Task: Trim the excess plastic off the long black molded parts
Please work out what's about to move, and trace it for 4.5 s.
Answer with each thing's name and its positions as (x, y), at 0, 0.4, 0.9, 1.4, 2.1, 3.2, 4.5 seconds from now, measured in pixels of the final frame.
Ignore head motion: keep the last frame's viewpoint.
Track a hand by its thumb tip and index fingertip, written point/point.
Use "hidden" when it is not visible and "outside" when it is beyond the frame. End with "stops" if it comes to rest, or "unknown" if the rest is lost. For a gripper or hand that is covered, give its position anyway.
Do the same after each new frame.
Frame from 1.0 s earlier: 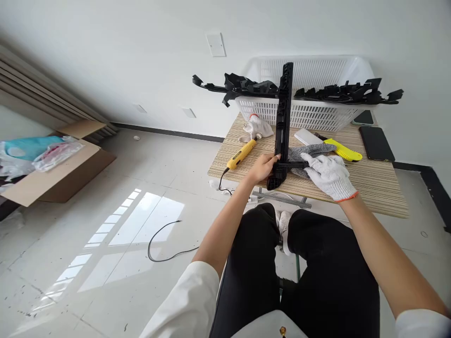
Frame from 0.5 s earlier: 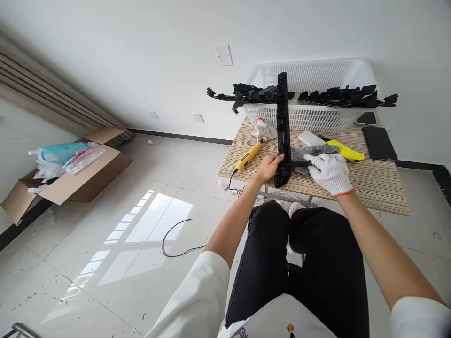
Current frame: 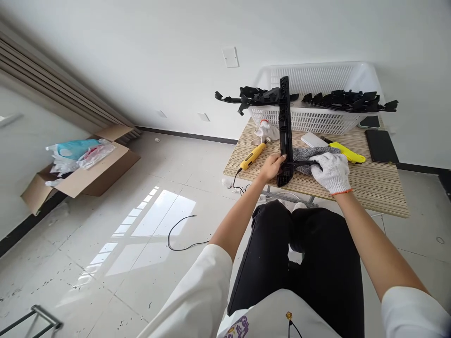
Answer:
long black molded plastic part: (285, 131) (286, 129) (292, 136) (292, 130) (292, 125) (286, 126) (285, 127)
right hand: (314, 163)/(310, 160) (312, 165)/(312, 162) (311, 168)/(307, 167) (311, 166)/(308, 167) (312, 161)/(312, 160) (303, 162)/(316, 165) (311, 163)/(316, 164)

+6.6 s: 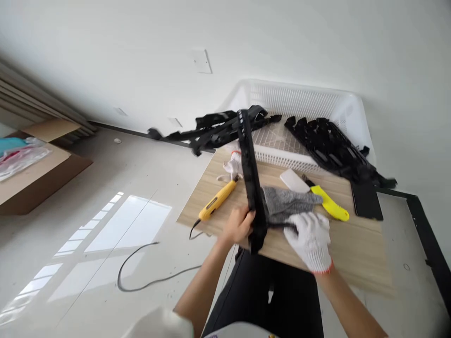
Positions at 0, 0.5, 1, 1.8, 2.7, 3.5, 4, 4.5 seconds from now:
long black molded plastic part: (251, 177) (240, 183) (246, 178) (253, 176) stops
black caliper-like hand tool: (280, 225) (281, 232) (281, 225) (284, 217) (281, 222) (281, 210) stops
left hand: (254, 211)/(248, 221) (248, 209)/(245, 221) (251, 208)/(245, 219) (256, 208)/(250, 216) (255, 210)/(248, 219) (257, 202)/(252, 212) stops
right hand: (289, 224)/(290, 224) (293, 226)/(290, 223) (290, 224)/(290, 222) (289, 218)/(291, 217) (289, 223)/(290, 223) (286, 215)/(291, 214) stops

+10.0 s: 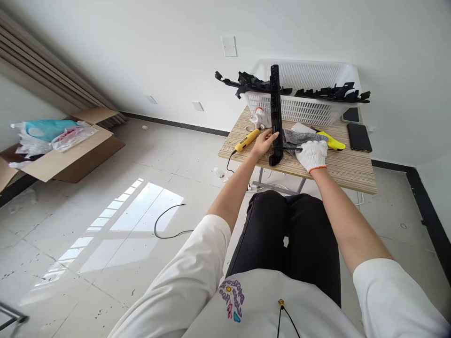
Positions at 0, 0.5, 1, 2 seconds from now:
long black molded plastic part: (276, 115) (279, 112) (276, 117) (272, 125)
black caliper-like hand tool: (292, 149) (293, 150) (293, 149) (291, 163)

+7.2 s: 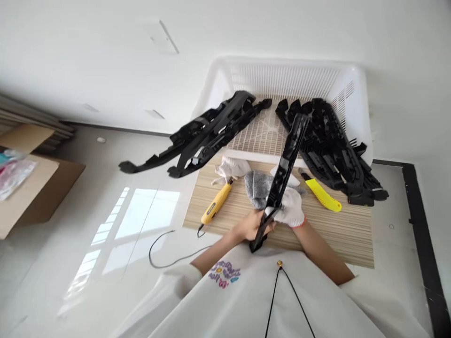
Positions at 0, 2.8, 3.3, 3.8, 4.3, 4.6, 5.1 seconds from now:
long black molded plastic part: (283, 175) (271, 173) (269, 174) (266, 181) (267, 185) stops
black caliper-like hand tool: hidden (293, 181) (293, 179) (291, 179) (288, 178) (277, 181) (285, 180)
left hand: (276, 225)/(271, 227) (272, 224)/(270, 227) (271, 225)/(270, 228) (270, 228)/(268, 228) (269, 229)/(267, 230) (268, 228)/(265, 230) (266, 229)/(262, 233)
right hand: (265, 204)/(271, 200) (294, 187)/(307, 200) (292, 186)/(307, 191) unknown

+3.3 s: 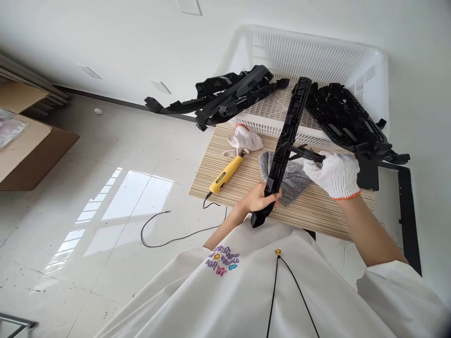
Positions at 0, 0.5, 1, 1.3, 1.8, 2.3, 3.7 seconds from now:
long black molded plastic part: (284, 147) (280, 153) (280, 159) (280, 158) (278, 157) (282, 159) (282, 162)
black caliper-like hand tool: (307, 154) (305, 153) (303, 151) (291, 153) (299, 154) (304, 156) (308, 155)
left hand: (281, 196)/(278, 200) (280, 198)/(276, 200) (279, 199)/(275, 202) (279, 198)/(274, 202) (277, 198)/(271, 204) (277, 203)/(272, 206) (276, 203)/(269, 211)

